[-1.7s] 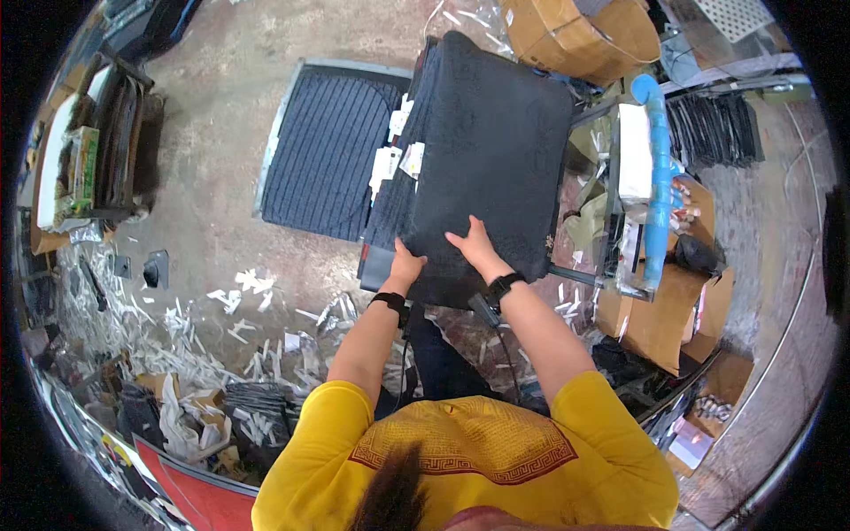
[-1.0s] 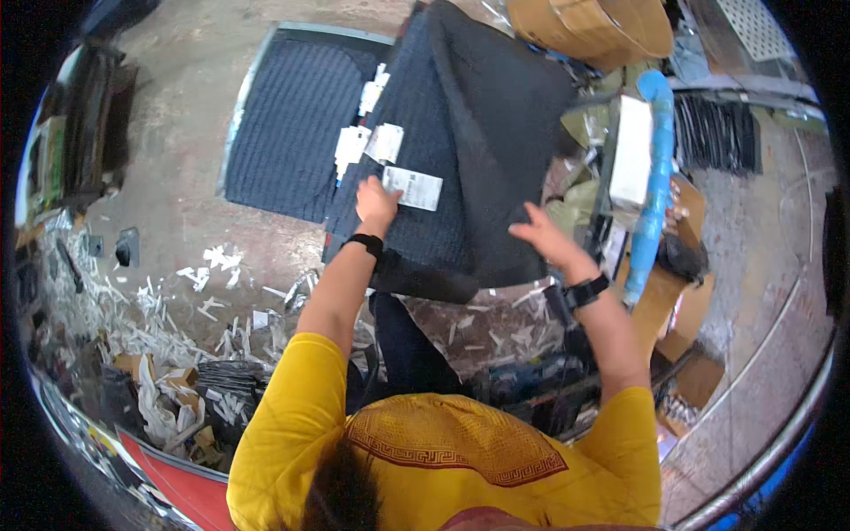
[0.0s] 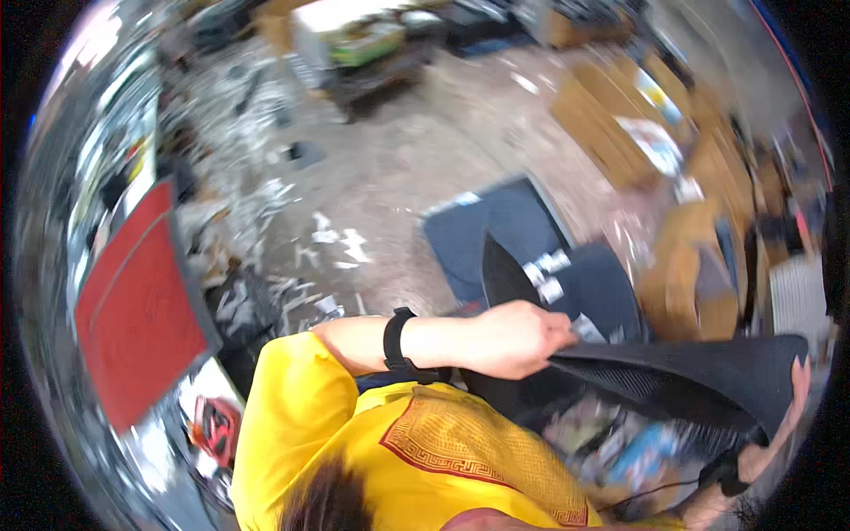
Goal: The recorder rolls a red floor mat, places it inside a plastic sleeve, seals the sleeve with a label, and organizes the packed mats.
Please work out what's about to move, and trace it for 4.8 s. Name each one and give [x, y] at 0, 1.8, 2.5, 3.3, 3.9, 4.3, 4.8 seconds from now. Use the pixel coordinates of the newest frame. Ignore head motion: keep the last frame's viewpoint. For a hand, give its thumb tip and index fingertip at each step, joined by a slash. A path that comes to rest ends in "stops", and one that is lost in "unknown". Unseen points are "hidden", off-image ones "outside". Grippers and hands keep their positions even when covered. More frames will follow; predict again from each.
black embossed floor mat: [677, 372] [171, 313] [166, 339] [164, 325] [153, 340] stops
left hand: [533, 363]/[571, 340] [179, 389]/[182, 393] [182, 381]/[184, 383] [192, 400]/[190, 421] [268, 285]/[266, 283] [232, 159]/[231, 157] [258, 34]/[243, 3]
right hand: [784, 398]/[801, 366] [167, 281]/[172, 283] [67, 318]/[69, 323] [266, 231]/[269, 234] [376, 198]/[379, 204] [380, 210]/[382, 217] [374, 200]/[374, 208]

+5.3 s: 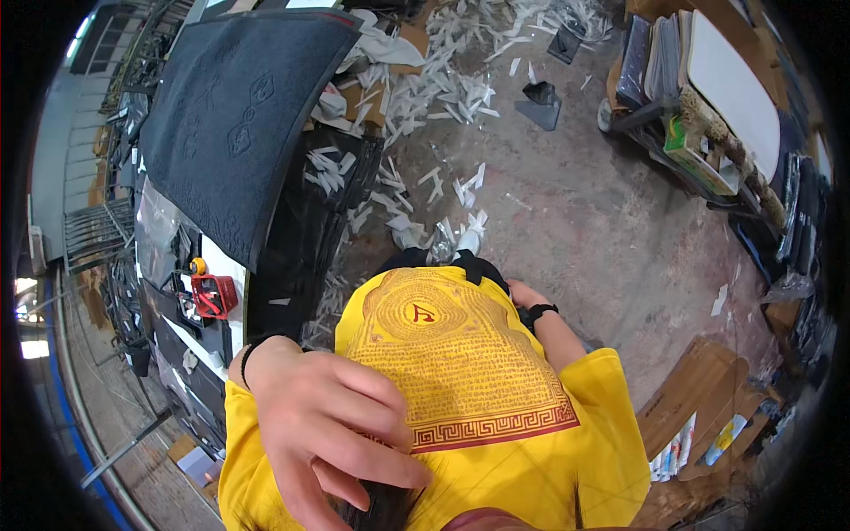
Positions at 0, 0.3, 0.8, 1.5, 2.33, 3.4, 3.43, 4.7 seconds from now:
crumpled white sheet: [385, 46] [385, 46] [385, 46] [385, 46] [353, 20] [309, 75] [314, 78] [350, 44]
left hand: [373, 506]/outside [377, 493]/outside [309, 350]/[257, 404] [428, 53]/[433, 48] [387, 35]/[384, 19] [294, 76]/[285, 69] [301, 79]/[290, 73] outside
right hand: [500, 291]/[496, 292] [505, 291]/[501, 292] [507, 279]/[499, 280] [521, 134]/[523, 137] [538, 51]/[504, 44] [530, 35]/[500, 28] stops

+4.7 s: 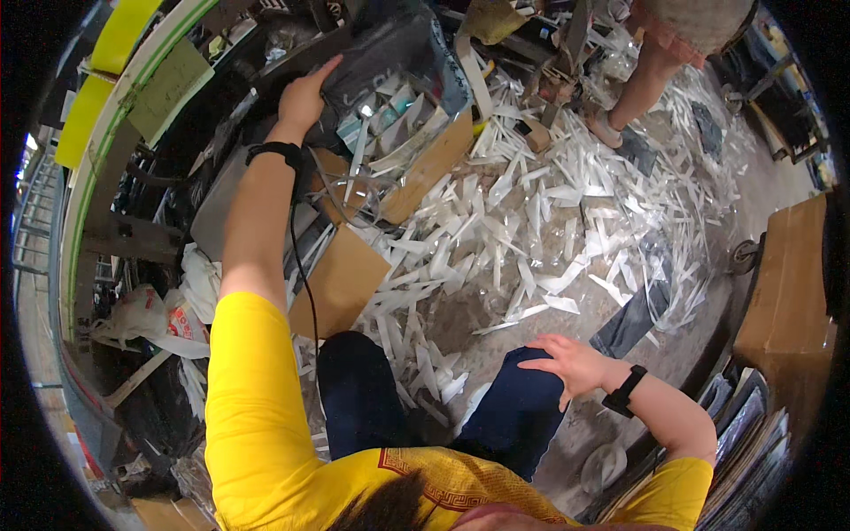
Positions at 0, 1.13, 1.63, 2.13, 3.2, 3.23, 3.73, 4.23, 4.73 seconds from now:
cardboard divider box with labels: [398, 133] [392, 128] [411, 108] [510, 174] [548, 511] outside hidden hidden hidden
dark gray plastic bag: [382, 60] hidden hidden [321, 117] hidden hidden hidden hidden hidden
right hand: [565, 404]/[525, 364] [403, 179]/[415, 162] [467, 134]/[463, 141] [606, 285]/[600, 267] unknown

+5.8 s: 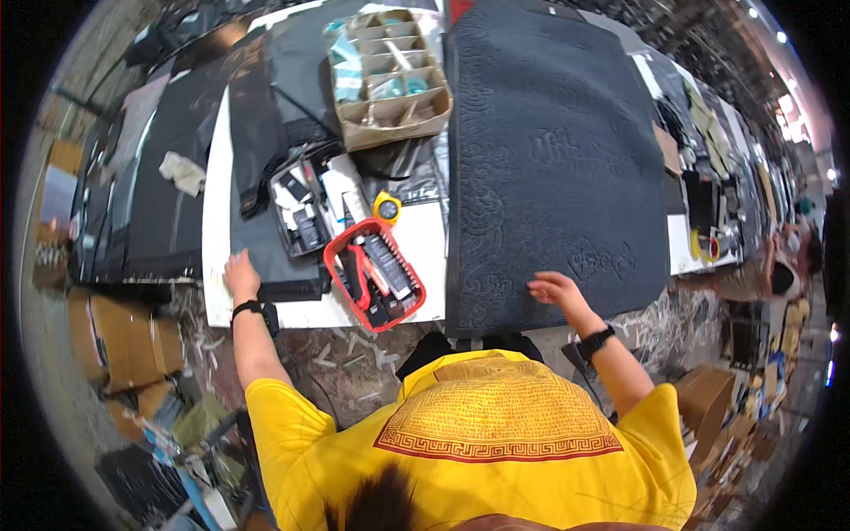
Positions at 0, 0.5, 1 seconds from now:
small white tape roll: hidden [384, 212] [424, 227]
left hand: [248, 270]/[244, 250] [389, 224]/[377, 195] [410, 224]/[422, 211]
right hand: [543, 281]/[536, 277] [563, 326]/[570, 291] [561, 330]/[570, 296]

